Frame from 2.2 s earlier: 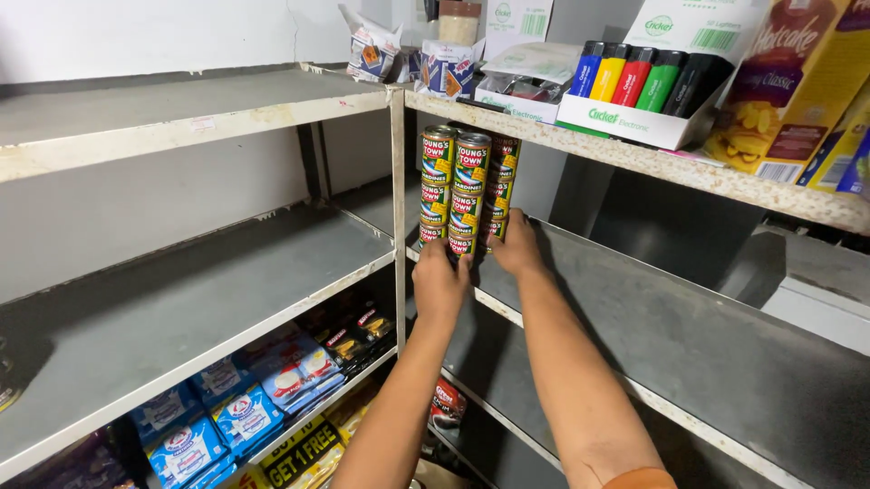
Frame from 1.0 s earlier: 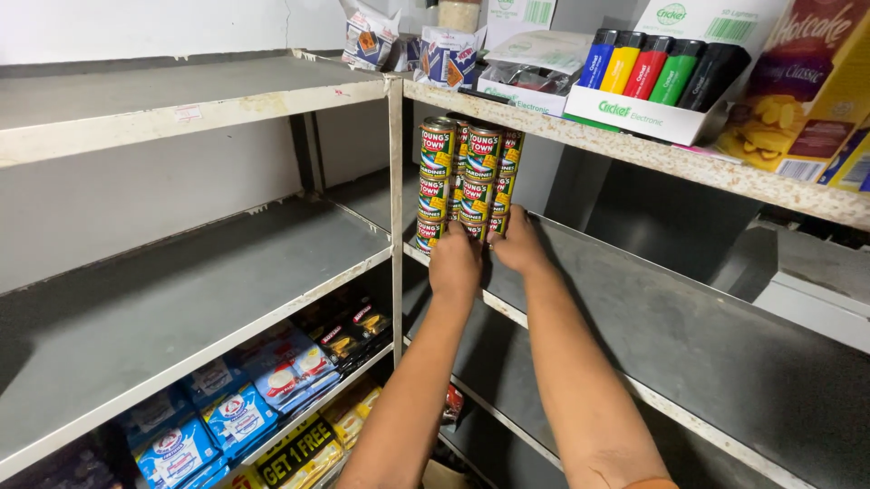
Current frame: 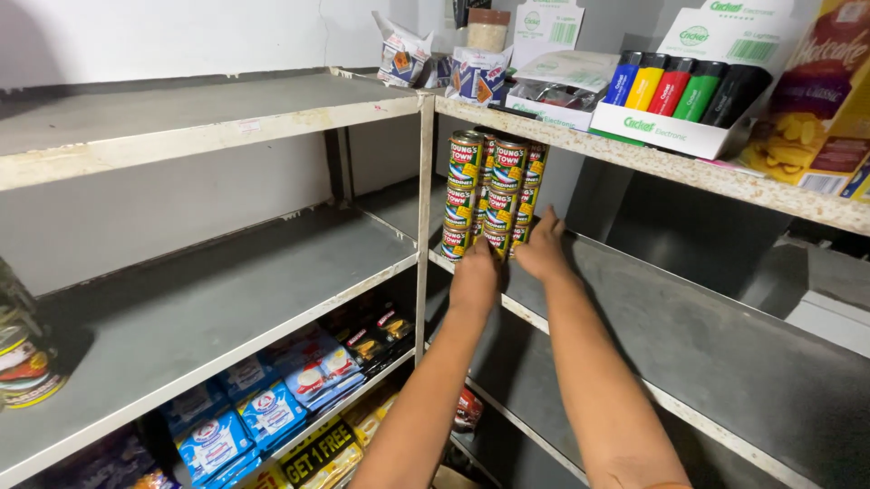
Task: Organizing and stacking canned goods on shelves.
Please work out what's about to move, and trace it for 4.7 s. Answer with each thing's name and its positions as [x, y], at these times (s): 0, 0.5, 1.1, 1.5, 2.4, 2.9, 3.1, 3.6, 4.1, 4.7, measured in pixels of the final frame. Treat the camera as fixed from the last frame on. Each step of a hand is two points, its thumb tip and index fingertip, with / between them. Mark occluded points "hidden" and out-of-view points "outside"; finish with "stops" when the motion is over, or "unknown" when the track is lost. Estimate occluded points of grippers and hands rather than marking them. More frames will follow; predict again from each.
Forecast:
three-can stack of green Young's Town sardines: [502, 200] [458, 224] stops
left hand: [486, 258]/[483, 245] [383, 340]/[381, 320] outside outside outside outside outside outside outside outside
right hand: [516, 243]/[552, 207] [527, 230]/[526, 223] [4, 473]/outside outside outside outside outside outside outside outside

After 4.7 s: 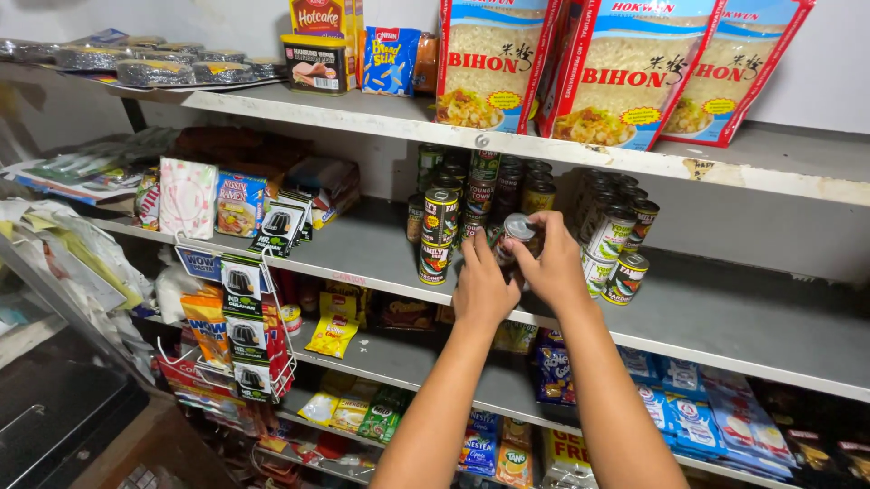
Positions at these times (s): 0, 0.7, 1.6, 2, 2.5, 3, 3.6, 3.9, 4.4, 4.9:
red Young's Town sardine can: [501, 247] [502, 255] [523, 265] [527, 271] [533, 279] [668, 311] [752, 328] [748, 320] [755, 319] [757, 326]
red Young's Town sardine can: [514, 236] hidden [553, 264] [562, 279] [572, 289] [714, 323] [814, 340] [808, 330] [811, 330] [814, 337]
left hand: [514, 270]/[481, 232] [514, 271]/[484, 252] [536, 284]/[504, 247] [542, 295]/[516, 256] [547, 300]/[530, 267] [693, 340]/[662, 305] [787, 359]/[757, 315] [773, 353]/[746, 320] [781, 351]/[751, 319] [781, 354]/[750, 321]
right hand: [507, 241]/[532, 221] [519, 231]/[512, 235] [546, 270]/[557, 250] [554, 271]/[567, 257] [565, 297]/[582, 263] [705, 333]/[731, 297] [801, 347]/[860, 313] [794, 345]/outside [799, 348]/outside [801, 351]/outside

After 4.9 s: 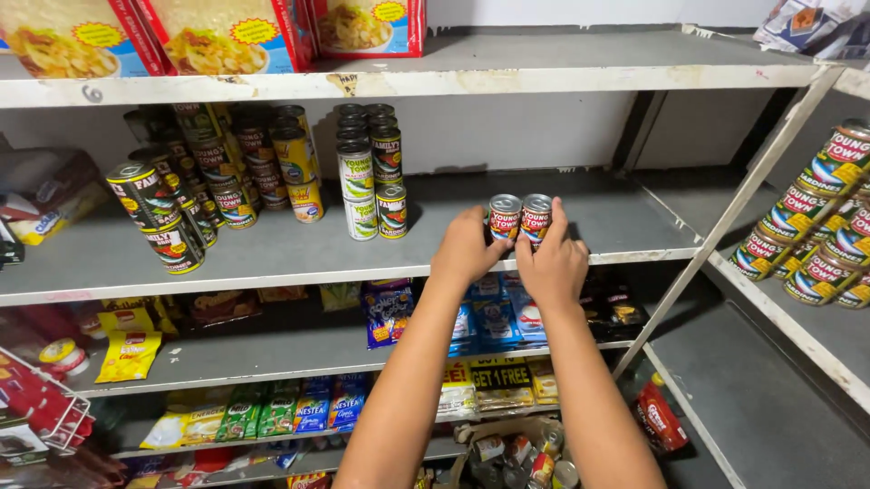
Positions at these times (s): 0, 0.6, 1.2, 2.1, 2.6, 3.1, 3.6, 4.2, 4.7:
green Young's Town can with gold lid: [197, 125] [197, 125] [197, 125] [208, 115] [230, 128] [213, 128] [172, 137] [220, 222] [223, 235]
two-can stack of green Young's Town sardines: [226, 185] [226, 185] [226, 185] [228, 182] [249, 202] [248, 221] [251, 205] [263, 211] [278, 208]
left hand: [509, 241]/[486, 218] [407, 255]/[389, 226] [181, 255]/[181, 221] [190, 245]/[190, 227] [198, 214]/[178, 189] [242, 149]/[221, 145] [208, 161]/[177, 141] [248, 238]/[204, 206] [252, 257]/[209, 214]
right hand: [522, 234]/[560, 196] [493, 236]/[530, 215] [235, 214]/[261, 192] [229, 213]/[250, 191] [253, 233]/[267, 207] [243, 239]/[261, 202] [243, 222]/[252, 195] [273, 207]/[273, 185] [311, 202]/[304, 198]

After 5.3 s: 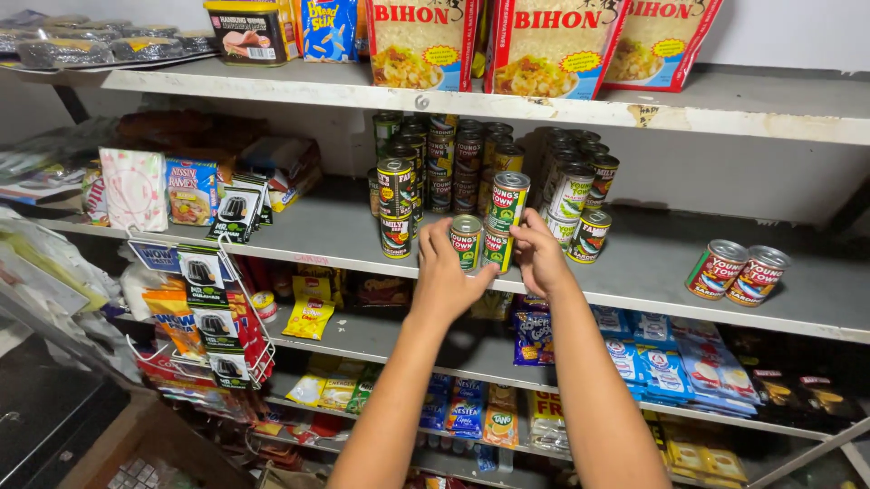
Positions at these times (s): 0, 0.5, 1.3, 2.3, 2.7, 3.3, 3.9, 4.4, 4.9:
green Young's Town can with gold lid: [465, 240] [466, 239] [464, 242] [467, 236] [461, 234] [464, 228] [717, 268] outside outside
two-can stack of green Young's Town sardines: [503, 223] [502, 224] [503, 225] [507, 227] [509, 224] [525, 225] [785, 287] outside outside
left hand: [494, 268]/[448, 222] [490, 260]/[436, 218] [476, 264]/[444, 231] [480, 249]/[449, 220] [465, 246]/[442, 211] [475, 245]/[458, 211] [722, 295]/[712, 248] outside outside
right hand: [513, 227]/[508, 217] [513, 231]/[509, 217] [503, 228]/[501, 216] [502, 228]/[505, 215] [503, 233]/[505, 214] [516, 236]/[520, 219] [764, 307]/[776, 285] outside outside

